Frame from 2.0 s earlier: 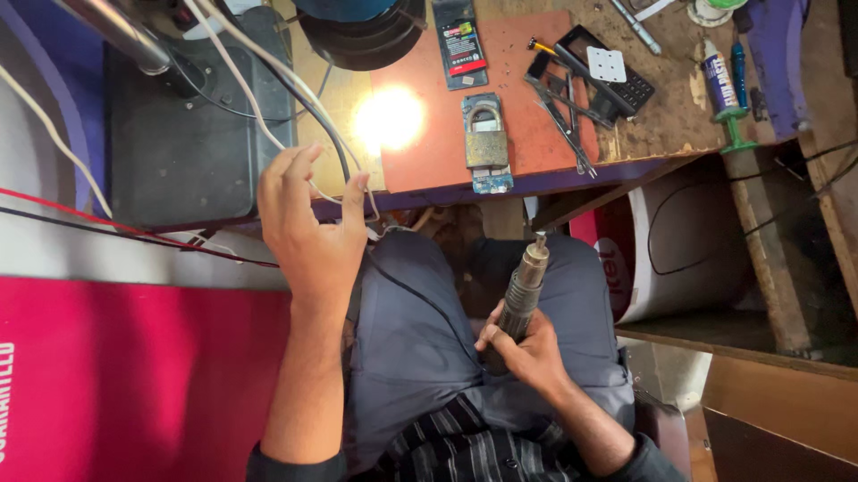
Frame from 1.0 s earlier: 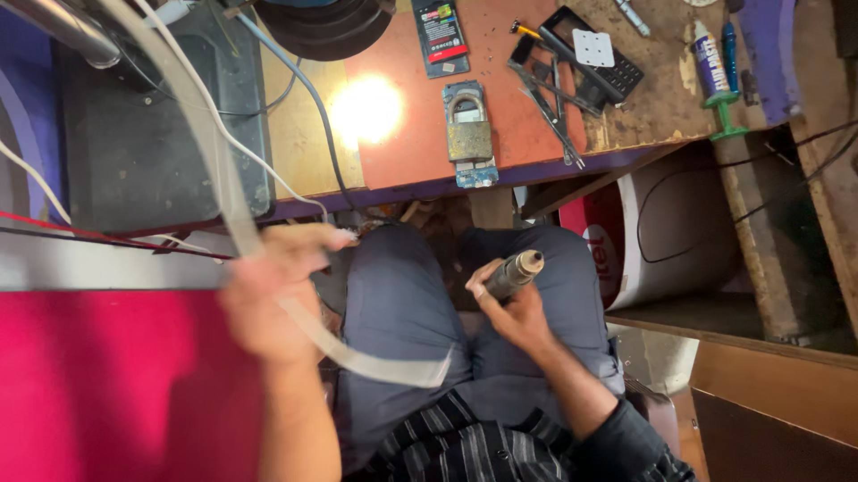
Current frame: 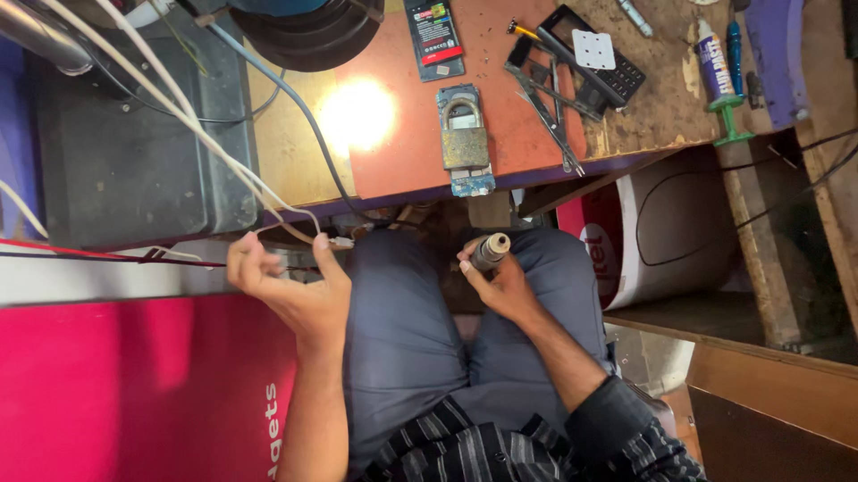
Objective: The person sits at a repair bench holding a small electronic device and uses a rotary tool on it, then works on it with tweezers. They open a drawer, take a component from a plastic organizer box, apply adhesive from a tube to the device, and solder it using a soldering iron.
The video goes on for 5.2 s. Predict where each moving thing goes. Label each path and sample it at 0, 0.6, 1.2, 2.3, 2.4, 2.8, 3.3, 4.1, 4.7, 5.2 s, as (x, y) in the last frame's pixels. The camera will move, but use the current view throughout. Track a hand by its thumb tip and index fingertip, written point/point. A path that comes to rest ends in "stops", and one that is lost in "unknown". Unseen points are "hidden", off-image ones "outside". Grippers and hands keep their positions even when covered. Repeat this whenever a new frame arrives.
hot air gun handpiece: (488, 253) (487, 258) (489, 268) (481, 257) (482, 261) (488, 238) (474, 226) (469, 210) stops
pair of white cables: (214, 145) (130, 194) (146, 147) stops
flux syringe with green plunger: (717, 78) (717, 78) (717, 78) (717, 78) (717, 78) (717, 78) (716, 69) (715, 53) (585, 26) outside
left hand: (316, 237)/(254, 240) (213, 230)/(212, 236) (406, 296)/(398, 278) (516, 259)/(512, 224) (524, 253)/(516, 236) (512, 236)/(505, 221) (511, 215)/(491, 213) (498, 202)/(486, 187) (504, 198)/(491, 186) (502, 190)/(490, 181)
right hand: (454, 257)/(458, 246) (448, 260)/(454, 247) (446, 275)/(453, 259) (458, 294)/(450, 247) (501, 284)/(497, 251) (573, 143)/(580, 128) (706, 74)/(726, 47) (686, 72)/(710, 61) (506, 50)/outside (386, 13)/outside

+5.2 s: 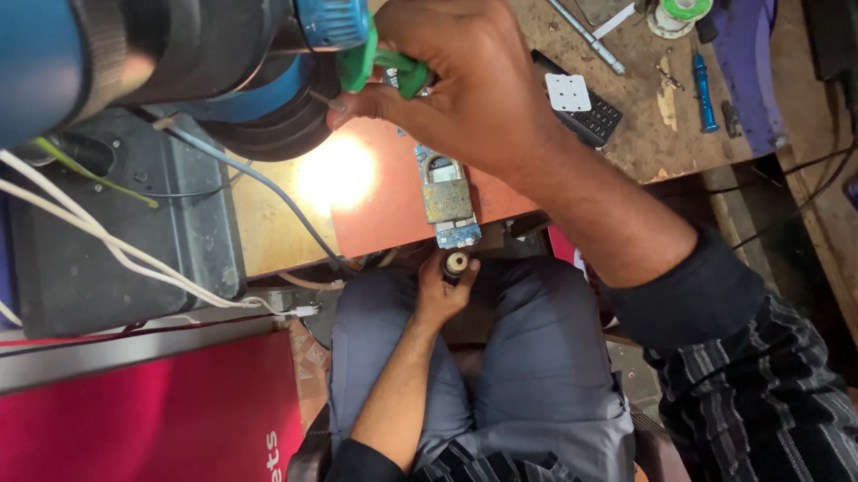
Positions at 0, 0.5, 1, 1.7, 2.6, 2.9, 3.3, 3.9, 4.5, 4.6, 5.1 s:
hot air gun handpiece: (454, 266) (457, 265) (459, 266) (458, 267) (473, 270) (473, 267) stops
flux syringe with green plunger: (395, 74) (395, 82) (437, 149) (427, 153) (553, 133) (576, 184) (590, 149) (548, 187) (534, 189) (535, 189) (614, 203)
black keypad phone cover: (579, 104) (579, 104) (579, 104) (579, 104) (579, 104) (579, 104) (582, 86) (599, 93) stops
black phone housing frame: (530, 128) (530, 128) (530, 128) (530, 128) (530, 128) (530, 128) (545, 103) (551, 99) stops
black and yellow screwdriver: (541, 105) (541, 105) (541, 105) (541, 105) (541, 105) (541, 105) (546, 87) (579, 98) stops
small white dotted square card: (567, 92) (567, 92) (567, 92) (567, 92) (567, 92) (567, 92) (582, 81) (594, 80) stops
slim metal blade tool: (535, 138) (535, 138) (535, 138) (535, 138) (535, 138) (535, 138) (550, 166) hidden hidden hidden (545, 147)
left hand: (486, 247)/(473, 238) (490, 245)/(476, 237) (489, 249)/(475, 242) (486, 250)/(473, 243) (501, 257)/(486, 251) (498, 254)/(485, 248) (499, 253)/(485, 248) (496, 253)/(483, 248) (495, 255)/(483, 249) (496, 255)/(484, 249) (500, 252)/(485, 241)
right hand: (345, 121)/(386, 74) (348, 122)/(384, 73) (421, 189)/(463, 129) (431, 181)/(459, 159) (526, 157)/(553, 143) (550, 197)/(579, 183) (574, 155)/(598, 143) (531, 199)/(508, 154) (519, 206)/(501, 163) (520, 206)/(503, 164) (688, 174)/(601, 233)

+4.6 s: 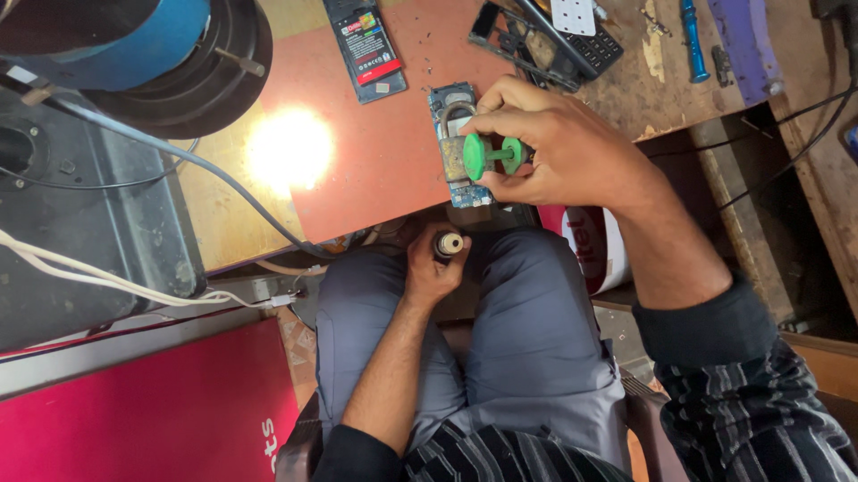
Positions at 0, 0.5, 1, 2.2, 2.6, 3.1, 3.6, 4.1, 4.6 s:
flux syringe with green plunger: (508, 155) (595, 165) (548, 179) (544, 183) (547, 192) (653, 101) (677, 30) (672, 61) (672, 61)
metal tweezers: (533, 104) (533, 104) (533, 104) (533, 104) (533, 104) (533, 104) (533, 104) (549, 111) (636, 166)
right hand: (491, 176)/(470, 128) (681, 124)/(581, 202) (599, 139)/(534, 213) (587, 154)/(530, 217) (592, 165)/(533, 221) (629, 123)/(628, 103) (659, 70)/(641, 62) (567, 119)/(581, 126) (697, 110)/(697, 88)

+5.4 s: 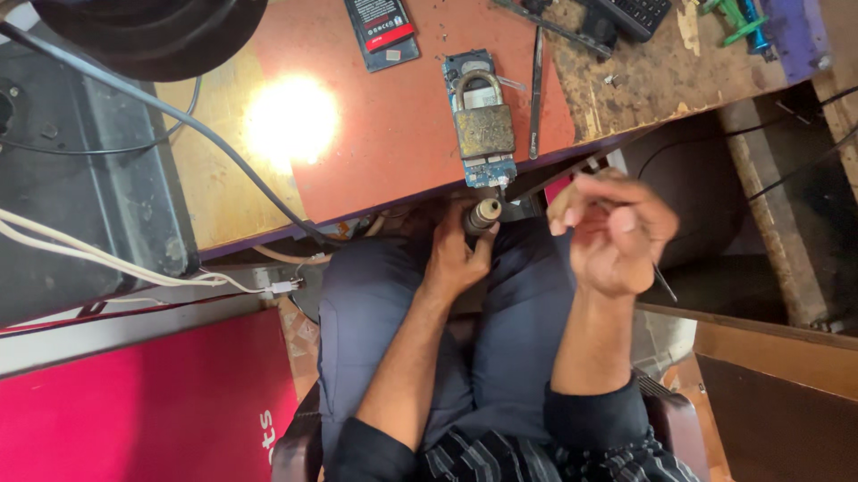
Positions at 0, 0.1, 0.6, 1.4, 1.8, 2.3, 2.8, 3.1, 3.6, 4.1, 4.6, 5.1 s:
metal tweezers: (630, 238) (604, 247) (595, 235) (563, 236) (540, 240) stops
left hand: (498, 219)/(482, 195) (495, 214)/(476, 190) stops
right hand: (617, 221)/(590, 191) (581, 218)/(575, 182) (580, 208)/(582, 189) (548, 223)/(556, 210) (530, 229)/(540, 215) stops

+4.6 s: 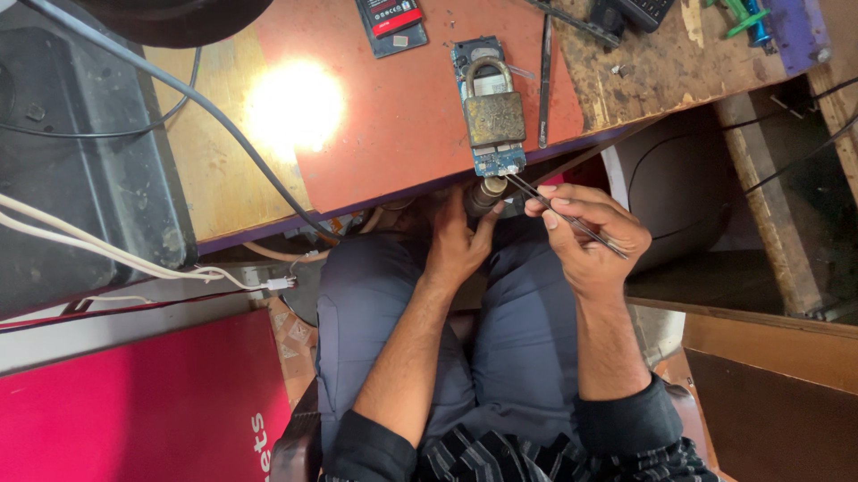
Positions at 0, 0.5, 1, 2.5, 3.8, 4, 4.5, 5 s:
metal tweezers: (568, 217) (568, 217) (568, 216) (581, 217) (586, 201) stops
right hand: (545, 213)/(555, 201) (543, 213)/(554, 201) (543, 213)/(553, 201) (556, 211)/(564, 197) (560, 197)/(571, 186) stops

